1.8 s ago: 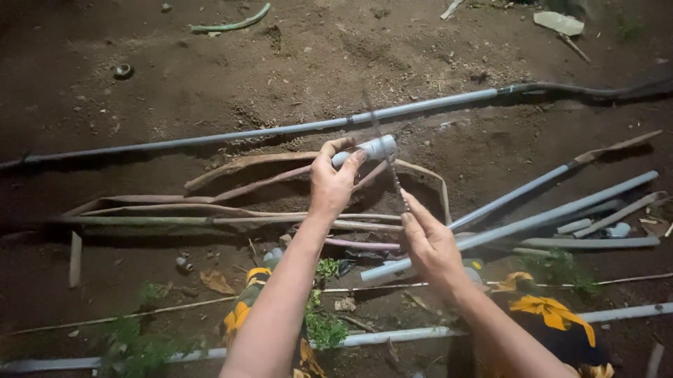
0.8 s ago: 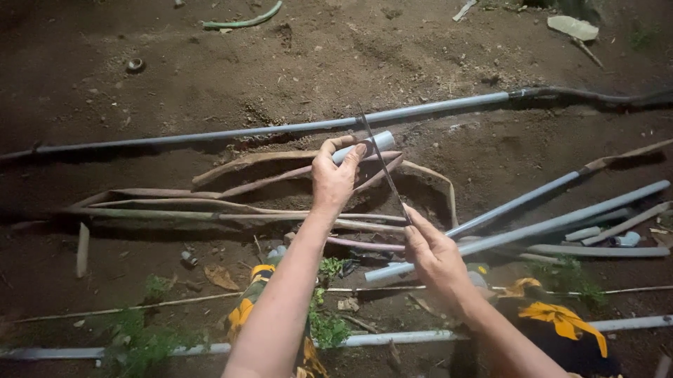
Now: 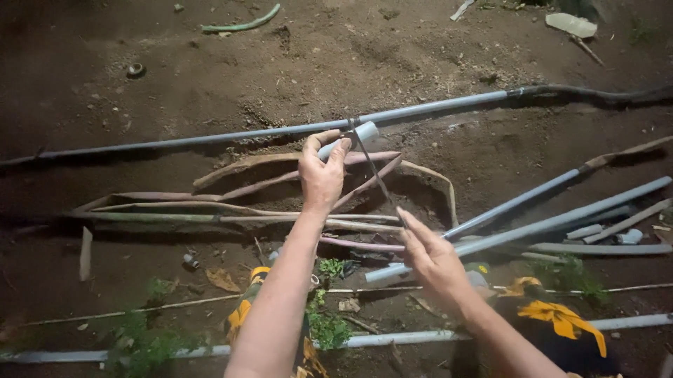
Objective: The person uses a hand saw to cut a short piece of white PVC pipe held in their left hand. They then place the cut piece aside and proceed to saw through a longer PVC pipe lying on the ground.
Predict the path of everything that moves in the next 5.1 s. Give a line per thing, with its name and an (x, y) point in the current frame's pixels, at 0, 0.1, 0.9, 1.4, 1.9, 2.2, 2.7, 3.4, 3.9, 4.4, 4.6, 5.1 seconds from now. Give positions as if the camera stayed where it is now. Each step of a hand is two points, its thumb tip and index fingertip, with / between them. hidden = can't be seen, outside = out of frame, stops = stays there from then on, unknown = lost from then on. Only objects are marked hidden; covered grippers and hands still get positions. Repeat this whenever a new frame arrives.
short pale PVC pipe piece: (349, 140) (350, 142) (349, 142) (346, 138) (345, 137) (361, 144) (379, 150) (390, 156) (391, 153) (378, 144) (390, 152) (375, 140)
thin hand saw blade: (374, 169) (376, 172) (384, 164) (377, 170) (374, 170) (379, 161) (389, 150) (395, 139) (400, 145) (395, 159) (394, 135) (390, 153)
left hand: (345, 136)/(336, 131) (346, 137)/(337, 132) (339, 149)/(340, 138) (345, 138)/(335, 130) (347, 142)/(335, 133) (361, 147)/(352, 137) (380, 155)/(373, 144) (395, 163)/(387, 149) (394, 158)/(385, 148) (378, 149)/(369, 141) (392, 154)/(384, 145) (372, 145)/(363, 140)
right hand: (405, 235)/(399, 212) (401, 243)/(395, 220) (416, 235)/(407, 209) (409, 240)/(400, 216) (407, 237)/(399, 212) (410, 236)/(400, 210) (411, 235)/(403, 211) (420, 202)/(412, 183) (422, 214)/(412, 192) (412, 226)/(408, 206) (417, 201)/(408, 179) (416, 209)/(409, 188)

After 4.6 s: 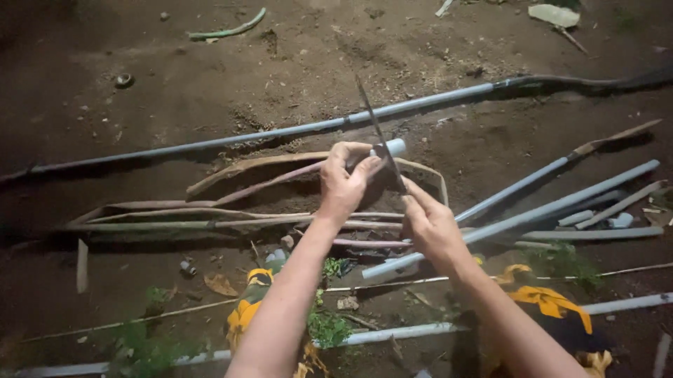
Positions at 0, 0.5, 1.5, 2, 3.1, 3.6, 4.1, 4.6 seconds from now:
short pale PVC pipe piece: (377, 153) (362, 142) (355, 143) (353, 142) (352, 142) (361, 145) (375, 155) (373, 154)
thin hand saw blade: (381, 136) (378, 154) (375, 162) (374, 161) (374, 161) (379, 156) (382, 139) (379, 139)
left hand: (380, 155)/(371, 146) (360, 146)/(351, 142) (351, 144)/(342, 140) (354, 143)/(345, 139) (358, 143)/(351, 135) (362, 145)/(352, 136) (374, 157)/(365, 149) (366, 154)/(359, 147)
right hand: (406, 201)/(396, 179) (405, 208)/(398, 188) (400, 215)/(394, 193) (399, 213)/(393, 189) (401, 218)/(396, 196) (401, 223)/(395, 198) (406, 221)/(398, 196) (403, 203)/(395, 181)

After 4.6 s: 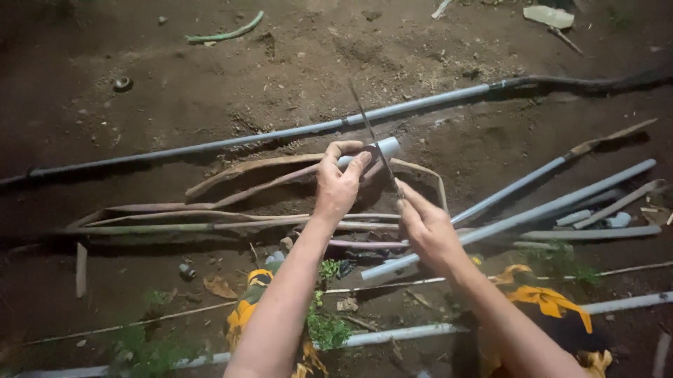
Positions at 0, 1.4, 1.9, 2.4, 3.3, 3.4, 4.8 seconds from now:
thin hand saw blade: (374, 139) (379, 159) (371, 153) (379, 133) (374, 149) stops
right hand: (400, 202)/(392, 181) (403, 222)/(395, 199) (397, 217)/(389, 196) (401, 198)/(394, 176) (396, 211)/(392, 190) (397, 209)/(391, 190) (394, 215)/(389, 194)

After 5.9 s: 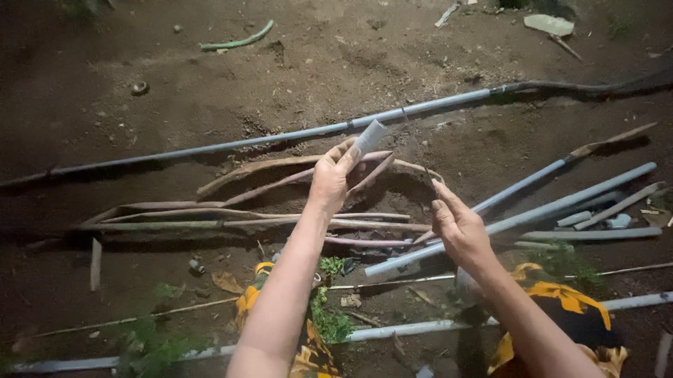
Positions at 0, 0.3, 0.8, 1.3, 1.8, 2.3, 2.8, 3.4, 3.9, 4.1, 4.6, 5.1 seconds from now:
short pale PVC pipe piece: (364, 143) (349, 168) (346, 211) (386, 217) (382, 203) (369, 197) (371, 186) stops
thin hand saw blade: (417, 149) (435, 154) (474, 203) (492, 279) (428, 281) (386, 248) (393, 242) (388, 245) (392, 241) stops
left hand: (359, 146)/(359, 143) (337, 168)/(348, 175) (345, 216)/(340, 209) (390, 213)/(378, 202) (382, 204)/(374, 194) (368, 188)/(362, 187) (362, 176)/(359, 182) (352, 175)/(354, 184) stops
right hand: (439, 202)/(435, 179) (446, 214)/(442, 190) (458, 274)/(461, 254) outside/(493, 330) (448, 357)/(437, 320) (412, 319)/(407, 292) (414, 323)/(407, 294) (411, 316)/(406, 288) (412, 316)/(405, 290) (413, 318)/(406, 292) (415, 319)/(408, 293) (407, 310)/(399, 282)

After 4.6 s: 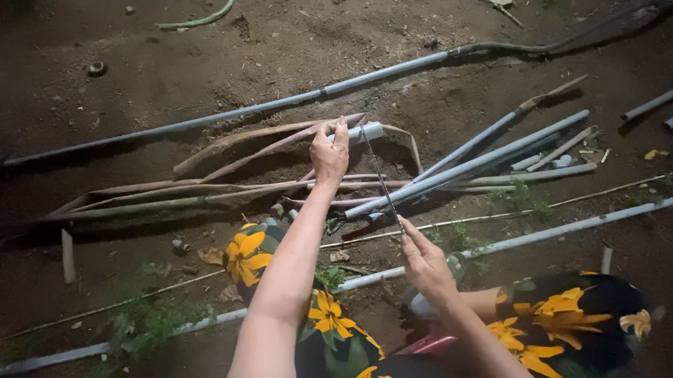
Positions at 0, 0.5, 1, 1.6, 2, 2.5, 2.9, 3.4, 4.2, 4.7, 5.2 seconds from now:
short pale PVC pipe piece: (356, 134) (356, 133) (339, 126) (358, 140) (353, 132) (355, 136) (365, 142) (356, 135) (331, 124) (316, 121) (320, 124)
thin hand saw blade: (381, 176) (379, 174) (363, 167) (365, 124) (361, 128) (364, 129) (370, 111) (365, 126) (347, 142) (340, 150) (342, 149)
left hand: (343, 120)/(342, 130) (341, 121)/(341, 130) (322, 114)/(323, 126) (345, 125)/(342, 134) (338, 123)/(337, 132) (336, 123)/(336, 134) (347, 129)/(347, 139) (335, 124)/(336, 131) (311, 112)/(312, 130) (293, 110)/(297, 128) (299, 113)/(303, 132)
right hand: (407, 241)/(399, 221) (400, 233)/(391, 212) (388, 231)/(380, 211) (379, 188)/(373, 169) (378, 189)/(372, 171) (376, 187)/(372, 165) (377, 179)/(375, 155) (372, 182)/(369, 160) (366, 206)/(365, 180) (362, 213)/(359, 186) (366, 207)/(361, 181)

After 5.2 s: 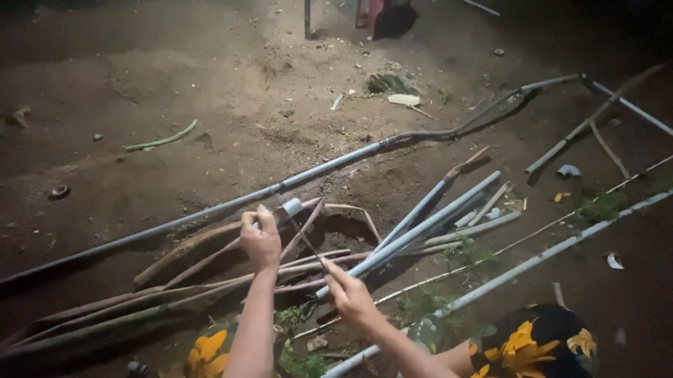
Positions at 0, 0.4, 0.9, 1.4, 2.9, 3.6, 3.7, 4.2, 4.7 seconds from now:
short pale PVC pipe piece: (279, 214) (305, 222) (279, 211) (299, 221) (280, 212) (285, 212) (286, 212) (293, 213) (285, 211)
thin hand saw blade: (300, 232) (310, 215) (305, 231) (312, 218) (306, 231) (318, 228) (314, 227) (311, 231) (311, 240)
left hand: (259, 208)/(265, 223) (289, 216)/(289, 229) (259, 209)/(263, 222) (282, 214)/(283, 226) (264, 206)/(266, 218) (265, 206)/(271, 217) (270, 206)/(275, 216) (274, 205)/(278, 215) (267, 203)/(269, 217)
right hand: (327, 280)/(320, 257) (328, 264)/(324, 245) (328, 275)/(322, 253) (330, 262)/(323, 241) (330, 284)/(320, 259) (347, 284)/(337, 266) (344, 286)/(335, 269) (340, 291)/(330, 272) (336, 292)/(331, 271)

